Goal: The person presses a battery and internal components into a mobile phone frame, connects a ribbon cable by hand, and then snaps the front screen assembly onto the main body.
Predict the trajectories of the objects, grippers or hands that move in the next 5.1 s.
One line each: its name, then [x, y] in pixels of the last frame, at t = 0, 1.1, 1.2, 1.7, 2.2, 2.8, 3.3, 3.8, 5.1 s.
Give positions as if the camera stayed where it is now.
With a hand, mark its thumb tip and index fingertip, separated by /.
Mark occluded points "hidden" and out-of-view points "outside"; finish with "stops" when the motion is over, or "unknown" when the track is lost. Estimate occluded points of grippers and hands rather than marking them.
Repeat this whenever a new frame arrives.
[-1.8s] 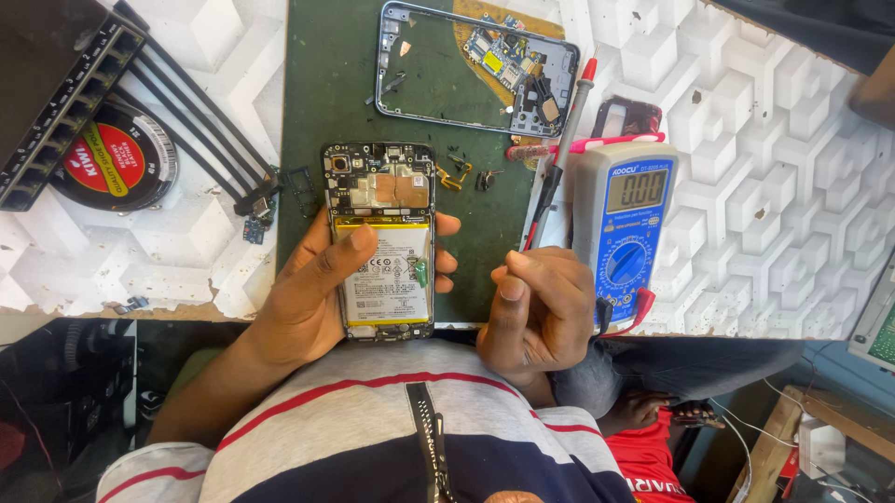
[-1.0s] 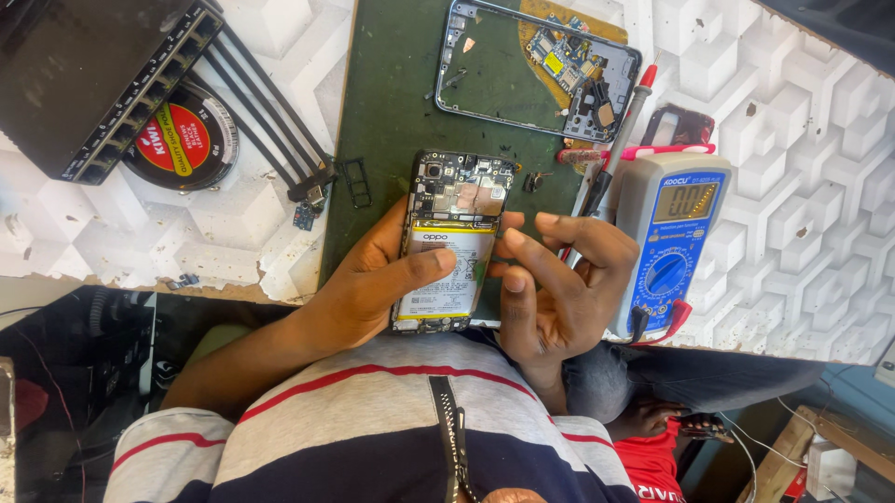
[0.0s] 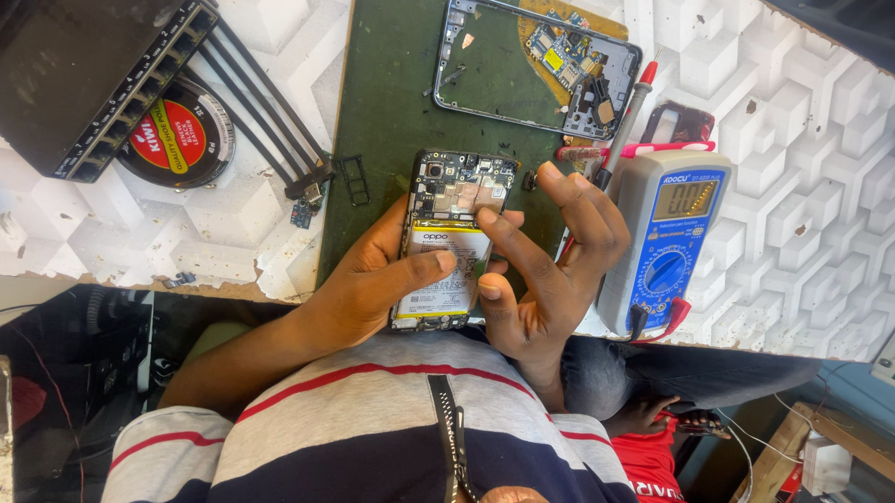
left hand: [444, 260]/[471, 203] [456, 274]/[481, 202] [455, 276]/[481, 202] [449, 273]/[480, 203] [444, 272]/[474, 213] [444, 263]/[478, 209] [445, 261]/[479, 206] [446, 263]/[480, 209] [446, 270]/[478, 214]
right hand: [478, 281]/[484, 215] [454, 281]/[471, 217] [450, 282]/[467, 215] [471, 285]/[478, 220] [480, 295]/[486, 233] [498, 290]/[517, 223] [498, 283]/[515, 217] [496, 281]/[515, 217] [483, 273]/[504, 229]

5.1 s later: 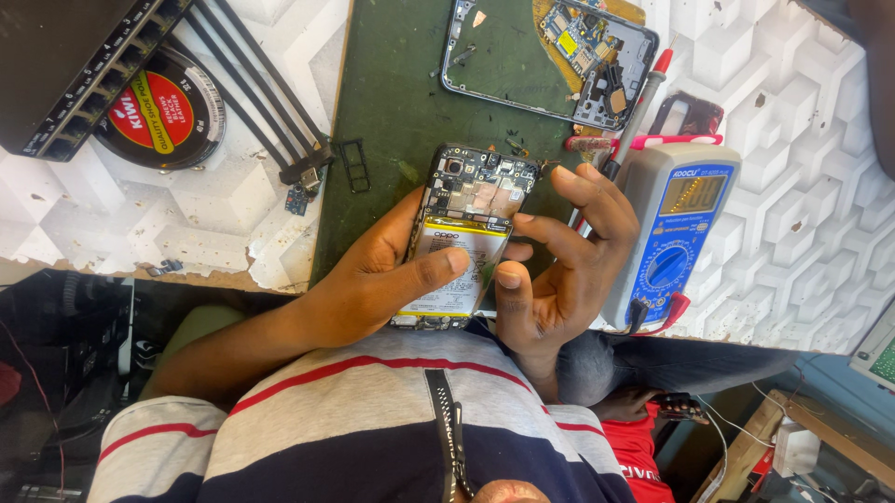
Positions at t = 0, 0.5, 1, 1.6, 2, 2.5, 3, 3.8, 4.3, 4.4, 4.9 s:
right hand: [498, 268]/[520, 218] [496, 270]/[516, 220] [488, 265]/[511, 211] [487, 263]/[509, 208] [488, 265]/[513, 215] [488, 268]/[513, 220] [490, 266]/[515, 217] [555, 260]/[559, 215] [544, 253]/[534, 219] [533, 249]/[525, 214] [499, 259]/[504, 207]

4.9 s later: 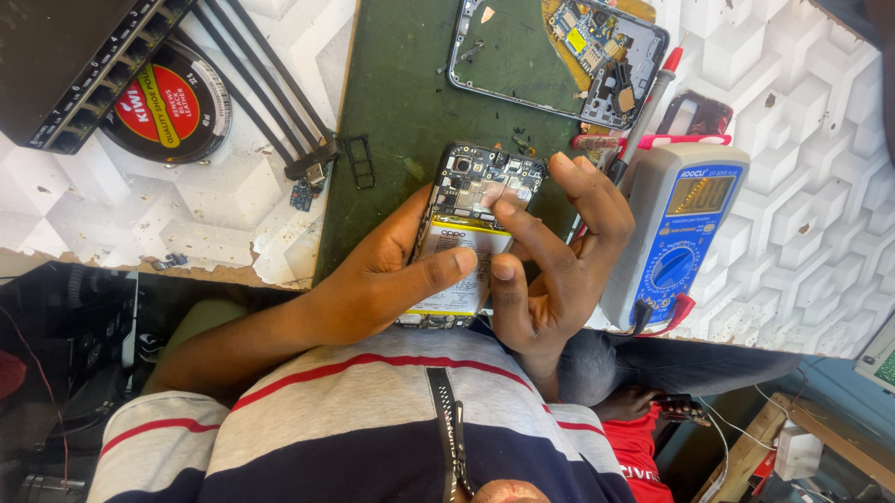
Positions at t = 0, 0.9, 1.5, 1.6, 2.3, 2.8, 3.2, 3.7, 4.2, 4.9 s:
opened smartphone with exposed battery: [471, 235] [473, 235] [473, 238] [472, 239] [456, 234] [452, 256] [435, 239] [469, 262] [473, 272] [463, 268]
left hand: [463, 260]/[491, 198] [462, 258]/[493, 197] [462, 259]/[492, 196] [462, 260]/[498, 202] [437, 232]/[492, 183] [436, 284]/[496, 200] [402, 276]/[465, 175] [378, 309]/[475, 202] [440, 351]/[489, 184] [457, 345]/[474, 177]
right hand: [501, 258]/[506, 206] [488, 264]/[506, 221] [504, 276]/[520, 226] [513, 281]/[526, 231] [560, 258]/[591, 223] [593, 394]/[602, 351] [476, 308]/[521, 236] [535, 315]/[533, 242] [564, 318]/[563, 251] outside

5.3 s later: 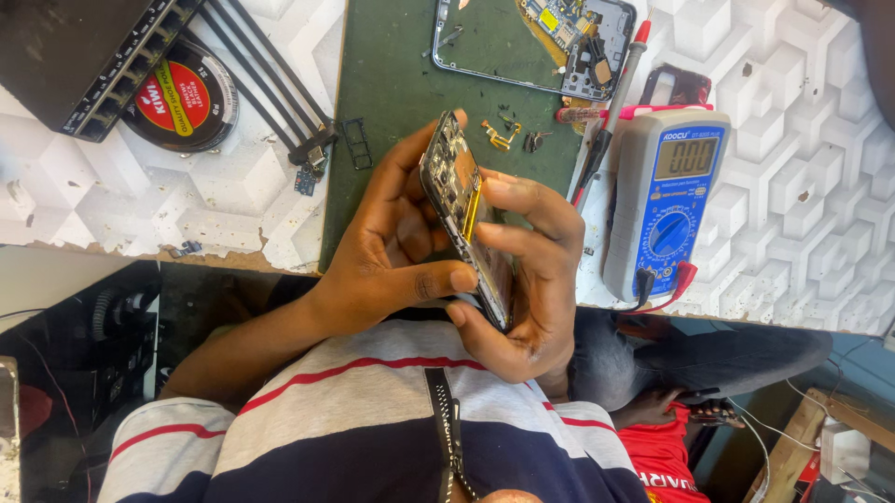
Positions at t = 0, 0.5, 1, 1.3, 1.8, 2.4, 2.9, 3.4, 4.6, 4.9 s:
opened smartphone with exposed battery: [464, 217] [474, 234] [467, 256] [461, 271] [469, 283] [506, 261] [512, 247] [523, 237] [514, 228] [512, 226]
left hand: [467, 284]/[448, 133] [473, 300]/[435, 131] [434, 276]/[460, 229] [414, 287]/[451, 252] [436, 275]/[477, 259] [477, 280]/[508, 223] [492, 258]/[526, 192] [501, 242]/[522, 163] [498, 228]/[513, 144] [496, 226]/[513, 141]
right hand: [449, 308]/[486, 229] [483, 306]/[530, 231] [478, 309]/[524, 251] [480, 322]/[513, 264] [476, 332]/[485, 275] [495, 309]/[492, 263] [533, 295]/[531, 224] [548, 281]/[547, 202] [549, 267]/[543, 185] [549, 265]/[546, 178]

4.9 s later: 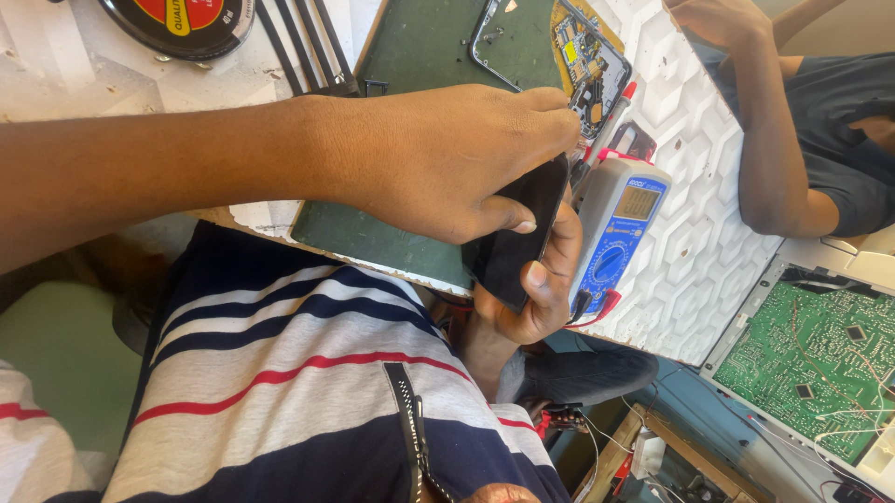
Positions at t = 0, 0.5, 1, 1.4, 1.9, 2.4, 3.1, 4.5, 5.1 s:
opened smartphone with exposed battery: [520, 231] [522, 230] [522, 229] [521, 230] [521, 230] [517, 231] [517, 236] [476, 227] [446, 218]
left hand: [518, 226]/[557, 156] [519, 228]/[558, 156] [521, 226]/[559, 155] [518, 226]/[559, 154] [518, 226]/[560, 153] [513, 227]/[560, 153] [512, 233]/[548, 164] [485, 268]/[494, 150] [446, 214]/[464, 127]
right hand: [540, 271]/[547, 196] [540, 273]/[545, 199] [541, 272]/[547, 200] [539, 272]/[546, 200] [539, 272]/[548, 199] [536, 274]/[542, 205] [530, 278]/[538, 207] [447, 314]/[447, 301] [538, 210]/[560, 184]

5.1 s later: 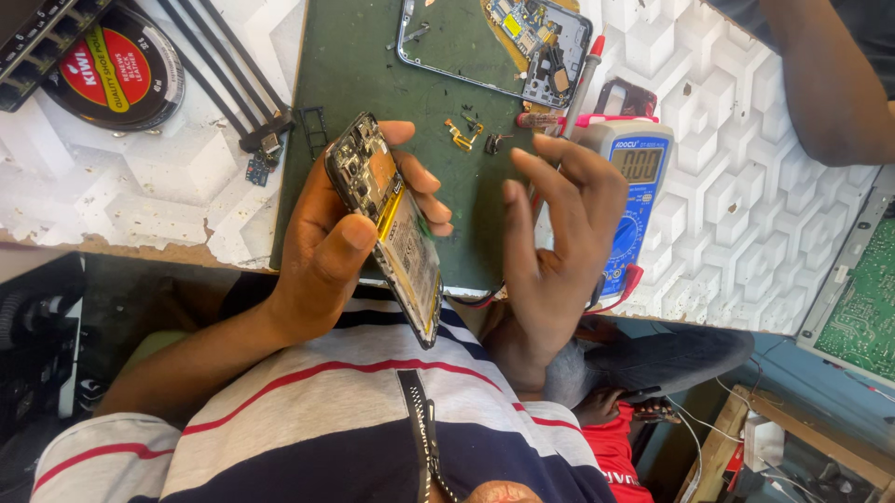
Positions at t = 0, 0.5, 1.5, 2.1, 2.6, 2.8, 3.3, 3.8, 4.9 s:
opened smartphone with exposed battery: [389, 226] [397, 222] [409, 230] [409, 229] [410, 227] [412, 228] [414, 229] [414, 227] [416, 235]
small gold ribbon cable: [461, 134] [461, 134] [451, 194] [445, 241] hidden hidden hidden hidden hidden
left hand: [363, 226]/[401, 132] [383, 241]/[404, 133] [397, 269]/[413, 141] [407, 282]/[423, 153] [416, 283]/[422, 155] [418, 284]/[423, 161] [418, 285]/[423, 160] [419, 278]/[422, 158] [413, 278]/[427, 160]
right hand: [509, 191]/[522, 159] [452, 164]/[459, 138] [460, 239]/[475, 231] [418, 269]/[438, 259] [428, 266]/[444, 261] [429, 267]/[445, 259] [434, 262]/[439, 260] [446, 282]/[439, 248] [445, 291]/[437, 257]

